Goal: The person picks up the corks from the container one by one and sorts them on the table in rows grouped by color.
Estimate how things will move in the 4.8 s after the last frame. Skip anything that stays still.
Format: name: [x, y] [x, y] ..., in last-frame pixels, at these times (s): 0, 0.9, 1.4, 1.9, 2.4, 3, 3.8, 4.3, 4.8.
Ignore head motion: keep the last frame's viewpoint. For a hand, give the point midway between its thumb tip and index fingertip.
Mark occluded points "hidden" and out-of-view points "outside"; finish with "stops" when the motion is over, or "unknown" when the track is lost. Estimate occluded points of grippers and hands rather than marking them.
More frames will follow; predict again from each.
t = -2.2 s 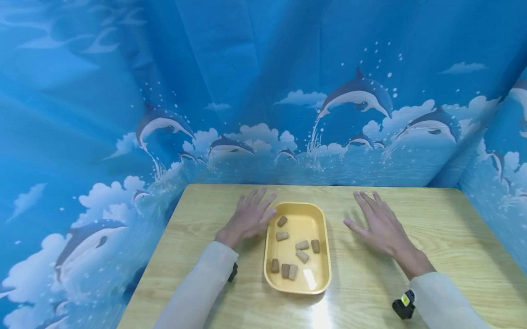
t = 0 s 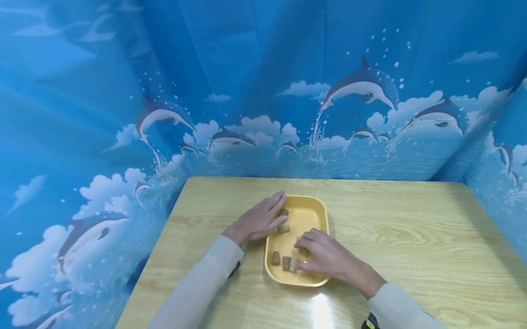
light tan cork: [293, 264] [294, 262] [304, 244] [327, 228] [344, 225] [350, 229] stops
right hand: [296, 259] [293, 263] [303, 245] [326, 230] [344, 226] [351, 229] stops

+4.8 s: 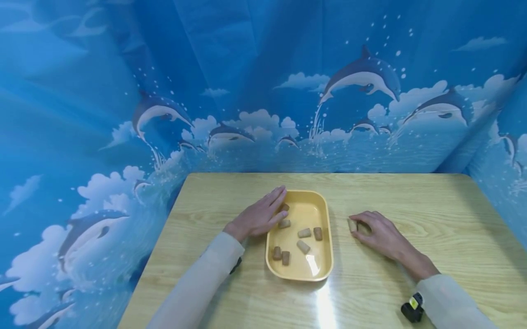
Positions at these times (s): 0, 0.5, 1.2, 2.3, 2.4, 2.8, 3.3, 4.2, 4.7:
light tan cork: [303, 246] [303, 246] [303, 246] [303, 246] [303, 246] [303, 246] [302, 246] [316, 227] [342, 219]
right hand: [350, 225] [350, 225] [344, 219] [313, 232] [311, 234] [304, 243] [301, 247] [314, 228] [340, 219]

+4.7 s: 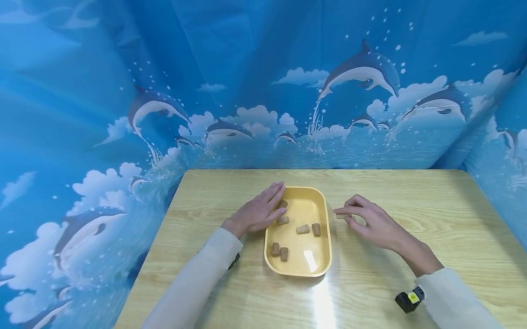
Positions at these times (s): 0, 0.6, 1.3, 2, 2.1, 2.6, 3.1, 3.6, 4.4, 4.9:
light tan cork: [341, 216] [364, 223] [363, 223] stops
right hand: [339, 216] [364, 223] [364, 219] [360, 220] [360, 222] [360, 222] [361, 222] [361, 221] [353, 213] [332, 209]

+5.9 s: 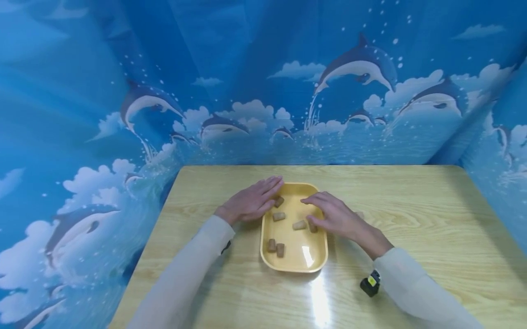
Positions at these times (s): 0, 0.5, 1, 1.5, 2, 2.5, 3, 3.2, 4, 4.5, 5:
light tan cork: [279, 217] [279, 217] [279, 217] [279, 217] [279, 217] [277, 219] [279, 223] [280, 224] [310, 213] [338, 206] [360, 211]
right hand: [305, 210] [302, 211] [292, 212] [285, 212] [280, 215] [276, 217] [278, 220] [280, 223] [310, 216] [337, 208] [359, 213]

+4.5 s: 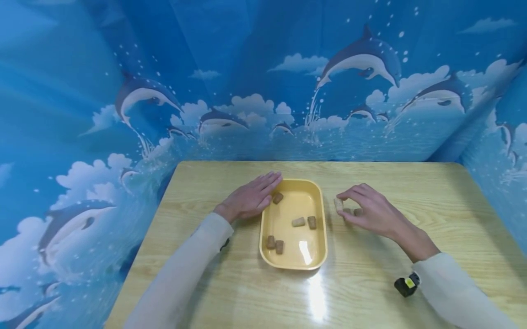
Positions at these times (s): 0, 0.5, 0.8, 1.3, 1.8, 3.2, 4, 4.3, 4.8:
light tan cork: [338, 204] [360, 209] [370, 211] stops
right hand: [338, 206] [360, 211] [370, 213] [371, 216] [371, 216] [371, 215] [369, 215] [369, 215] [357, 211]

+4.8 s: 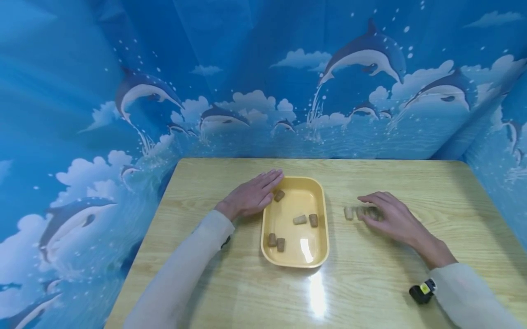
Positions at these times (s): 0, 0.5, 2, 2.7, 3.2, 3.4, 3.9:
light tan cork: [300, 219] [300, 219] [299, 220] [298, 221] [299, 221] [301, 218] [312, 206]
right hand: [359, 209] [339, 206] [302, 222] [296, 220] [299, 221] [299, 219] [309, 209]

